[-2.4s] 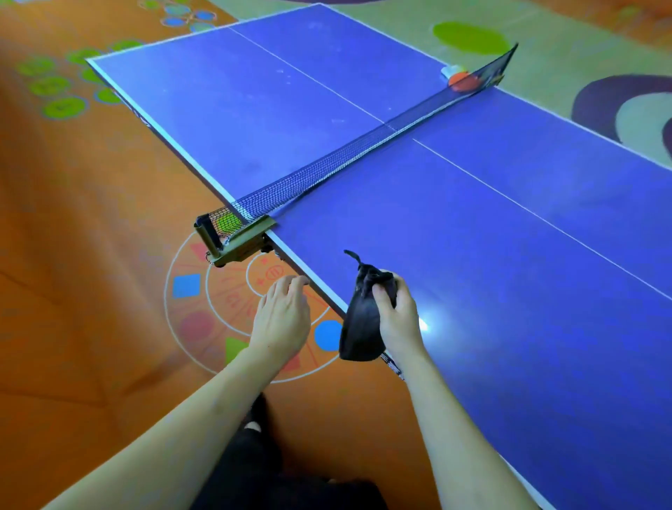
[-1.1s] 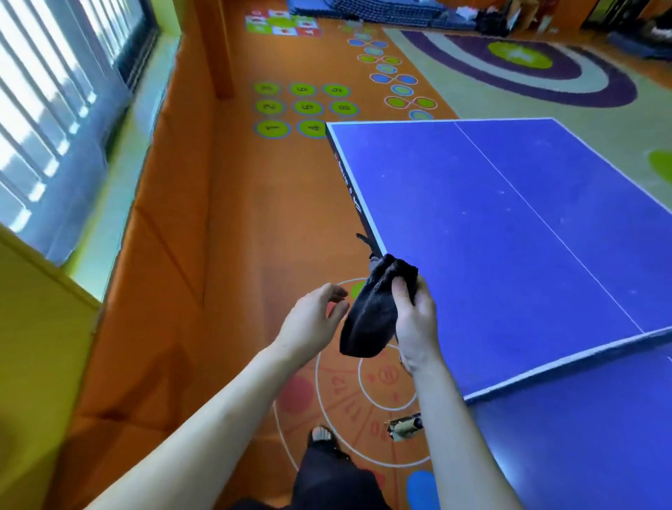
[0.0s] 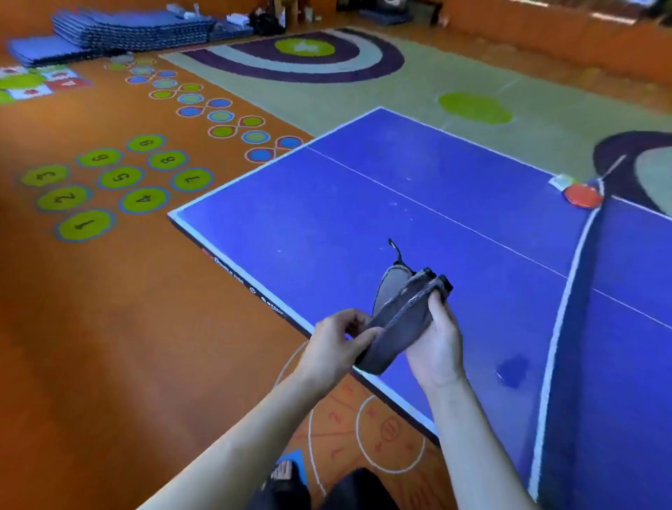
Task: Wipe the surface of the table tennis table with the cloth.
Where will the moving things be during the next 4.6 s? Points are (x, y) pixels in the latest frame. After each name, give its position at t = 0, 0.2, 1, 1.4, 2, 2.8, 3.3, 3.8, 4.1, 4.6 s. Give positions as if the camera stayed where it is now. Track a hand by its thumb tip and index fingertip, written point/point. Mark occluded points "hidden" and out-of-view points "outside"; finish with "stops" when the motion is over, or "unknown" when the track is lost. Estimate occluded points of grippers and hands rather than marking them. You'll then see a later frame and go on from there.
dark gray cloth: (399, 319) (436, 322) (538, 355) (533, 346) (541, 330) (488, 367) (483, 369) (474, 370) (476, 367) (463, 377)
left hand: (378, 329)/(369, 338) (411, 323)/(402, 329) (511, 347)/(511, 353) (492, 333)/(496, 337) (464, 332)/(473, 331) (486, 336)/(491, 324) (487, 316)/(491, 321) (481, 331)/(484, 332) (494, 327)/(496, 328) (432, 380)/(438, 382)

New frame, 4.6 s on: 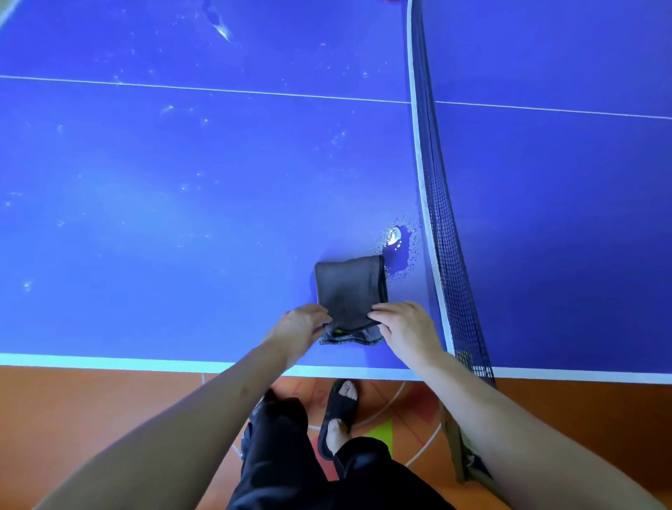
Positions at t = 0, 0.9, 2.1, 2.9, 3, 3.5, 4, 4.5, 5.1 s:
dark gray cloth: (351, 298) (353, 304) (385, 337) (394, 329) (395, 317) (395, 226) (391, 150) (390, 111) (370, 177)
left hand: (320, 326)/(328, 322) (339, 279)/(336, 271) (338, 341)/(328, 326) (316, 307)/(324, 292) (317, 299)/(326, 285) (324, 221)/(330, 207) (329, 152)/(332, 139) (318, 144)/(321, 133) (301, 191)/(309, 174)
right hand: (387, 328)/(374, 319) (381, 319)/(387, 318) (357, 341)/(370, 309) (363, 317)/(378, 290) (364, 307)/(379, 279) (368, 218)/(382, 197) (366, 143)/(376, 127) (367, 101)/(376, 90) (345, 171)/(353, 154)

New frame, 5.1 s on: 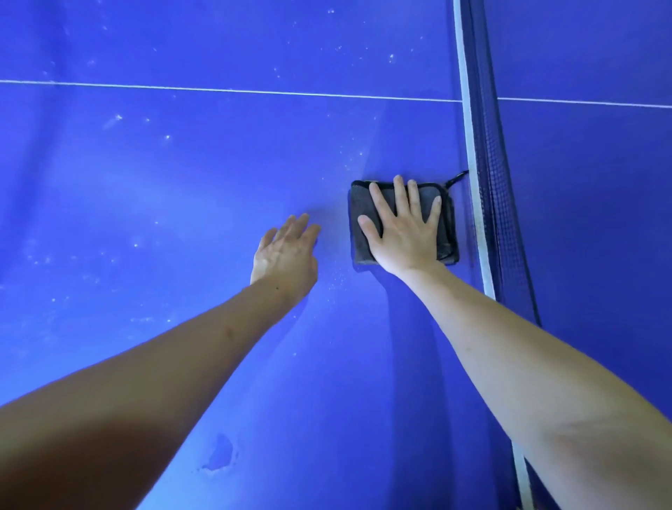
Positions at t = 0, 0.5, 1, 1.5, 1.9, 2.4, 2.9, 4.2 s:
dark gray cloth: (402, 223) (376, 435) outside (356, 369) (358, 228) (355, 116) (339, 162) (252, 502)
left hand: (302, 252)/(313, 222) (244, 442)/(261, 397) (224, 482)/(242, 434) (236, 374)/(252, 333) (262, 232)/(271, 201) (264, 173)/(272, 141) (248, 192)/(259, 159) (130, 486)/(143, 440)
right hand: (366, 217)/(378, 186) (332, 427)/(350, 380) (314, 488)/(330, 438) (320, 348)/(336, 313) (331, 209)/(341, 184) (329, 96)/(339, 80) (309, 148)/(319, 126) (215, 482)/(234, 435)

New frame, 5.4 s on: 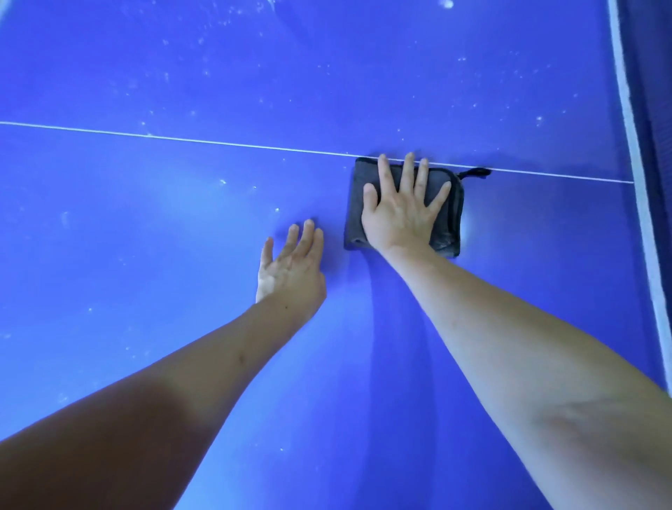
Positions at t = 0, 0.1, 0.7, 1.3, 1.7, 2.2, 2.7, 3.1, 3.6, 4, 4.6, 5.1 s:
dark gray cloth: (403, 207) (405, 186) (390, 246) outside outside outside (319, 369) (336, 263) (349, 176) (341, 235) stops
left hand: (308, 265)/(313, 224) (306, 265)/(313, 224) (290, 287)/(302, 252) outside outside outside (207, 397)/(215, 354) (241, 297)/(246, 260) (253, 261)/(258, 227) (242, 267)/(260, 226) (230, 271)/(261, 229) (229, 270)/(260, 228)
right hand: (374, 186)/(388, 160) (374, 165)/(388, 141) (357, 229)/(369, 198) outside/(300, 482) outside outside/(269, 508) (283, 348)/(302, 309) (305, 243)/(321, 211) (319, 158)/(337, 132) (312, 219)/(325, 188) (320, 231)/(299, 203) (317, 215)/(356, 195)

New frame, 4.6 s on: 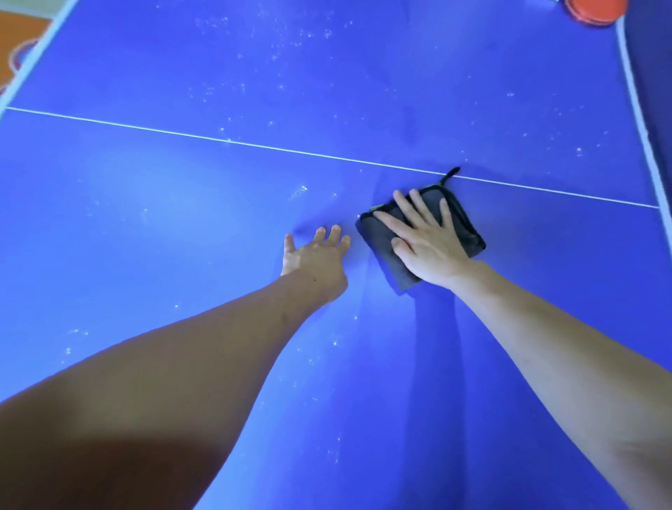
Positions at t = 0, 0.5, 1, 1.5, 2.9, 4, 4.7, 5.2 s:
dark gray cloth: (420, 236) (418, 239) (403, 214) (418, 215) (522, 239) (582, 281) (635, 325) (410, 280)
left hand: (321, 270)/(344, 232) (320, 269)/(343, 231) (325, 271)/(345, 231) (355, 253)/(363, 228) (416, 270)/(417, 243) (509, 310)/(509, 284) (529, 331)/(527, 303) (314, 331)/(317, 299)
right hand: (399, 237)/(379, 210) (397, 221)/(430, 205) (380, 200)/(390, 176) (399, 204)/(404, 178) (503, 228)/(506, 201) (568, 275)/(566, 245) (616, 315)/(623, 283) (382, 277)/(387, 244)

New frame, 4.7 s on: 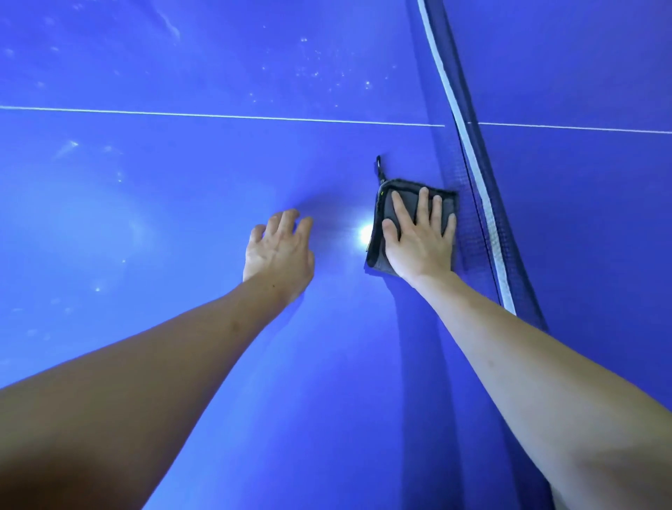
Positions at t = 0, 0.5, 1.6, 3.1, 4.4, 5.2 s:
dark gray cloth: (412, 229) (191, 219) (429, 273) (117, 340) (454, 356) (106, 383)
left hand: (300, 246)/(302, 222) (65, 278)/(73, 247) (337, 306)/(341, 276) outside/(4, 379) (328, 402)/(331, 366) outside
right hand: (391, 221)/(399, 193) (158, 219)/(166, 188) (414, 271)/(410, 239) (84, 358)/(83, 316) (427, 351)/(440, 314) (65, 403)/(72, 355)

